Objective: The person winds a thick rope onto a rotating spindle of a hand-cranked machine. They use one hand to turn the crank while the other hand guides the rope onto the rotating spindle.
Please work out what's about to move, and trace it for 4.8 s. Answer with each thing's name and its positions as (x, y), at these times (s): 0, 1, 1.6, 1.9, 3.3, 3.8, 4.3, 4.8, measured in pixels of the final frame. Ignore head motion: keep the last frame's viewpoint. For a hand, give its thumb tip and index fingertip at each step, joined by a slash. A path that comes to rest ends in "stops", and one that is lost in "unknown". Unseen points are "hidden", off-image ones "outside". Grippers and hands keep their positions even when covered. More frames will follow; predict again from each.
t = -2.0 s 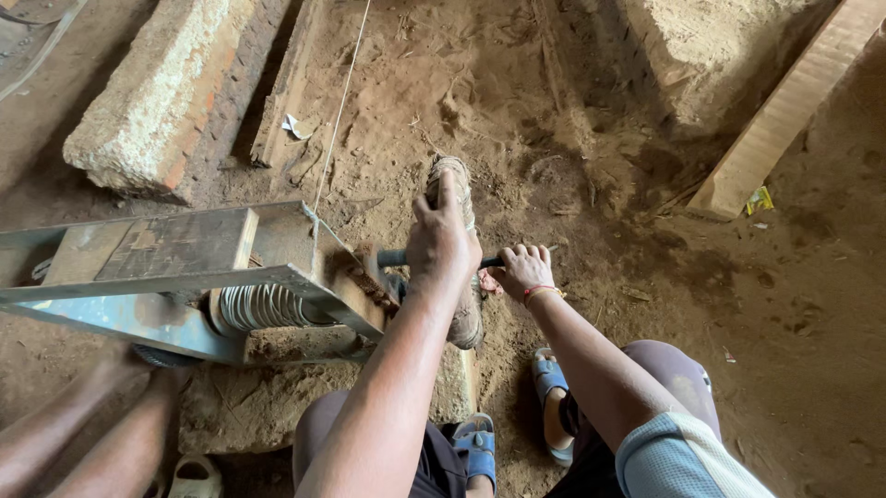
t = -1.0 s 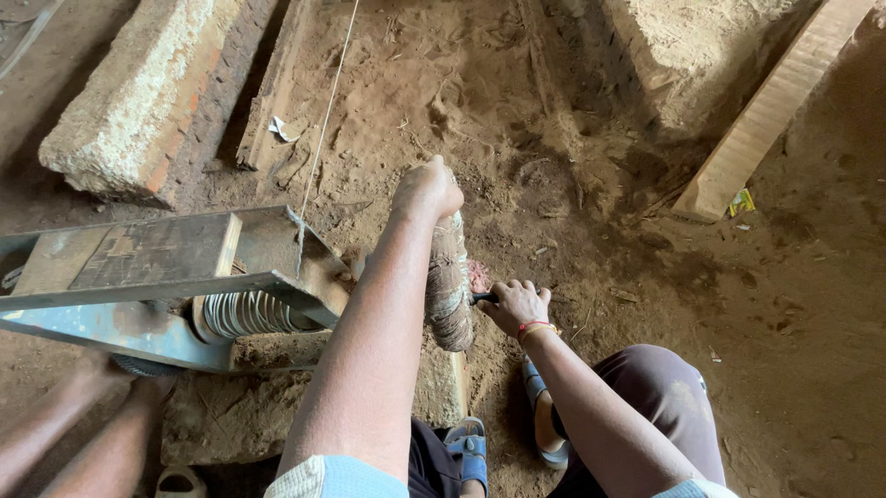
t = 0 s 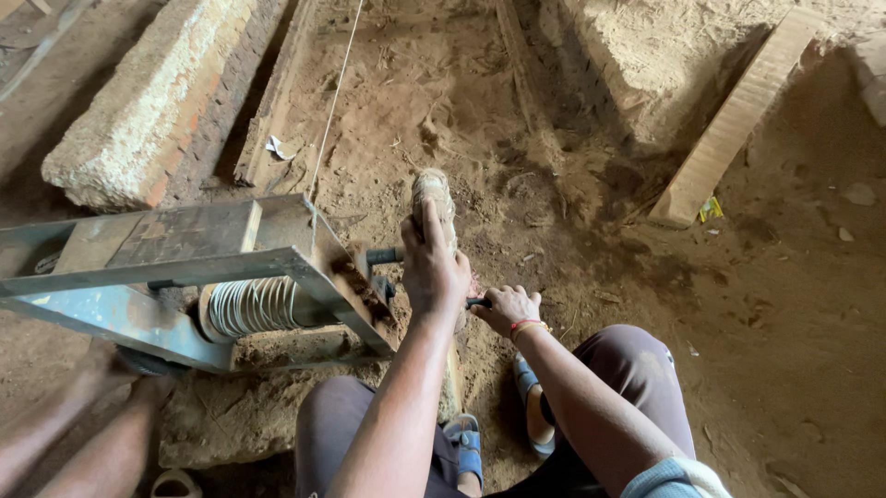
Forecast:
left hand: (455, 254)/(420, 200) (440, 207)/(425, 185) (437, 204)/(424, 175) (440, 207)/(428, 183) (443, 209)/(436, 205) (443, 207)/(436, 205) (441, 205)/(433, 197) (442, 206)/(430, 193)
right hand: (471, 312)/(487, 304) (477, 335)/(490, 323) (540, 310)/(540, 286) (703, 376)/(691, 385) (626, 420)/(637, 430) (628, 427)/(640, 435) (631, 425)/(643, 432) (630, 420)/(640, 424)

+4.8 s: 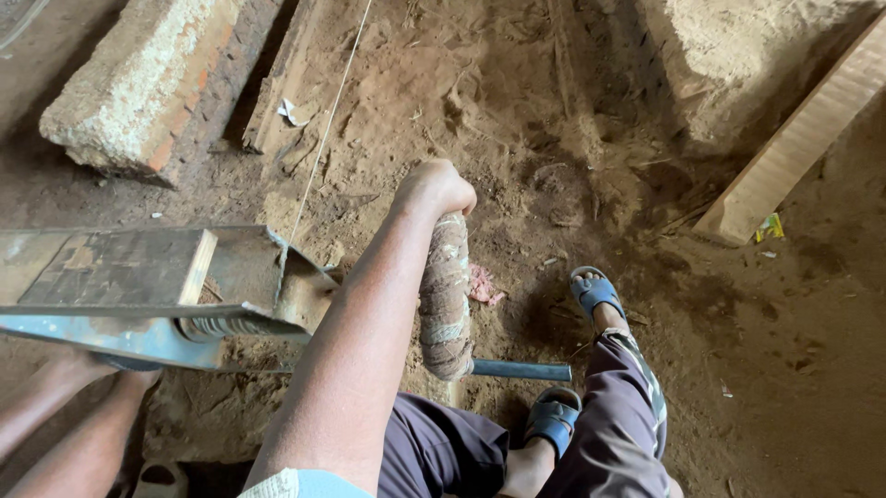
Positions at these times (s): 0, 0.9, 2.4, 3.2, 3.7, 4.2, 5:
rope-wrapped crank wheel with handle: (446, 279) (448, 277) (450, 257) (448, 278) stops
left hand: (460, 213)/(447, 194) (463, 212)/(451, 202) (471, 204)/(464, 207) (457, 385)/(444, 326) (474, 380)/(462, 345) (468, 375)/(459, 346) (427, 368)/(431, 298)
right hand: (648, 458)/(658, 461) (610, 350)/(602, 334) (413, 317)/(439, 240) (423, 307)/(441, 220) (418, 286)/(441, 201) (419, 263)/(439, 183) (418, 247)/(436, 182)

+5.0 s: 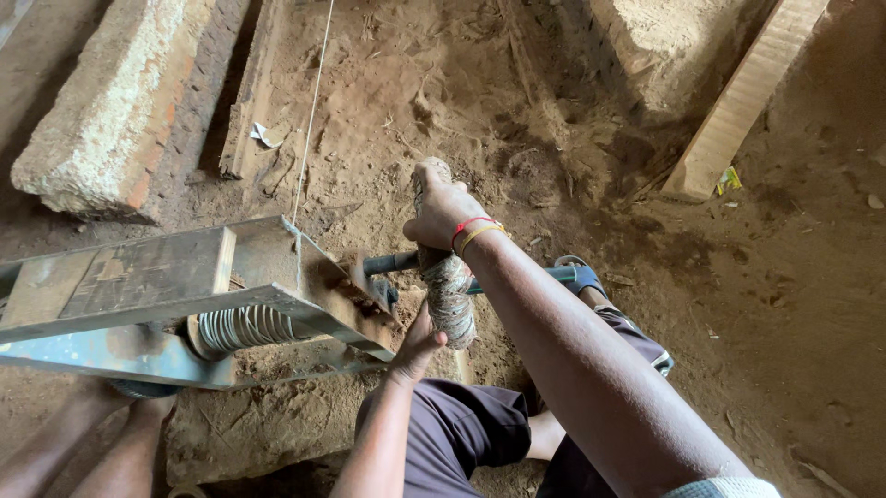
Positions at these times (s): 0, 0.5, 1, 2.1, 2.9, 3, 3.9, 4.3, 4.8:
left hand: (438, 336)/(431, 280) (437, 330)/(441, 286) (438, 345)/(445, 280) (432, 329)/(443, 286) (423, 303)/(447, 287) (420, 296)/(451, 288) (448, 334)/(449, 293) (444, 324)/(459, 313) (460, 346)/(458, 312)
right hand: (414, 229)/(422, 168) (412, 219)/(424, 161) (409, 215)/(424, 161) (428, 231)/(461, 178) (469, 191)/(501, 193) (467, 186)/(501, 189) (467, 168)/(498, 175) (468, 155)/(500, 165) (467, 149)/(494, 155)

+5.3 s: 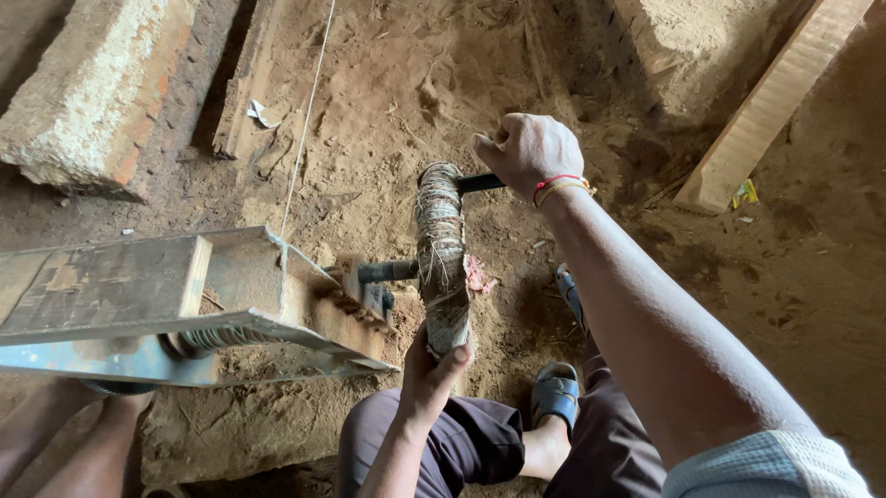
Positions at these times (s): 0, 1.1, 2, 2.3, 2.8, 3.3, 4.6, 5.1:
left hand: (462, 361)/(454, 315) (464, 328)/(461, 323) (489, 328)/(391, 276) (472, 297)/(406, 243) (470, 278)/(402, 221) (464, 246)/(400, 196) (460, 216)/(413, 185) (462, 207)/(416, 185)
right hand: (477, 144)/(507, 151) (469, 169)/(493, 160) (463, 177)/(485, 173) (465, 179)/(484, 179) (466, 188)/(483, 184) (467, 201)/(480, 195) (475, 238)/(485, 207) (475, 246)/(483, 216)

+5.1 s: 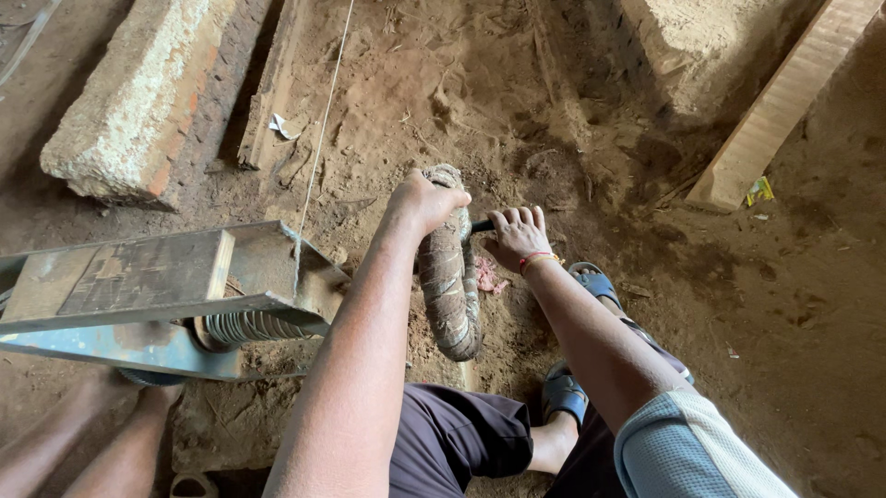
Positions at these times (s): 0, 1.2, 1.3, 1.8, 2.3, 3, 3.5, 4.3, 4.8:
left hand: (465, 203)/(423, 184) (453, 192)/(406, 160) (461, 230)/(416, 169) (451, 237)/(419, 171) (448, 222)/(419, 157) (445, 209)/(425, 158) (452, 197)/(430, 166) (460, 246)/(426, 187) (460, 230)/(431, 178)
right hand: (482, 242)/(490, 213) (483, 260)/(492, 237) (483, 259)/(491, 236) (486, 276)/(496, 255) (482, 291)/(499, 269) (489, 300)/(502, 284) (491, 305)/(504, 288) (495, 317)/(505, 297) (499, 332)/(507, 308)

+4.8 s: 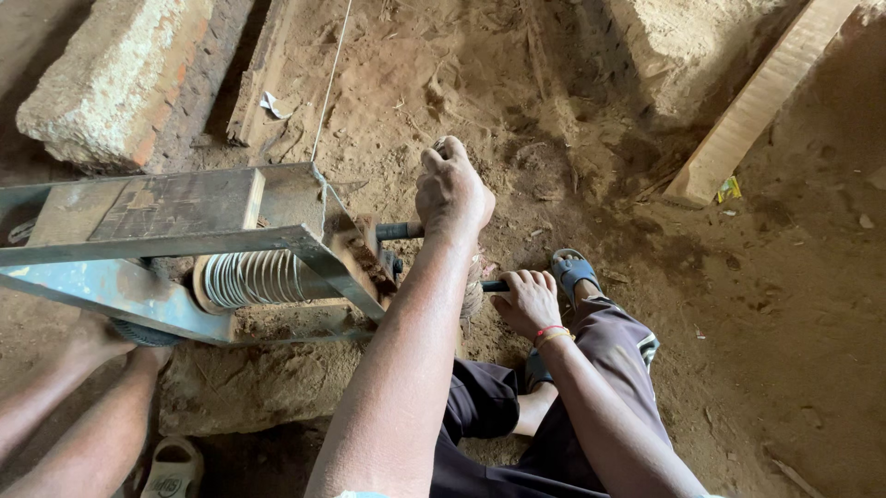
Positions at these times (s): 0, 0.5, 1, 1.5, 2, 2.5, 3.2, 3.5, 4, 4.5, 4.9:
left hand: (468, 194)/(443, 143) (470, 184)/(443, 140) (468, 175)/(444, 141) (462, 167)/(450, 159) (461, 169)/(445, 157) (461, 165)/(456, 165) (443, 139)/(430, 131) (422, 273)/(432, 271) (437, 283)/(447, 277) (431, 279)/(456, 270) (463, 307)/(464, 278)
right hand: (494, 300)/(502, 278) (494, 309)/(505, 286) (495, 314)/(505, 290) (496, 316)/(507, 293) (468, 312)/(499, 250) (444, 277)/(476, 219) (441, 263)/(475, 202) (443, 249)/(476, 187) (440, 228)/(475, 167) (438, 202)/(473, 148) (432, 181)/(463, 138)

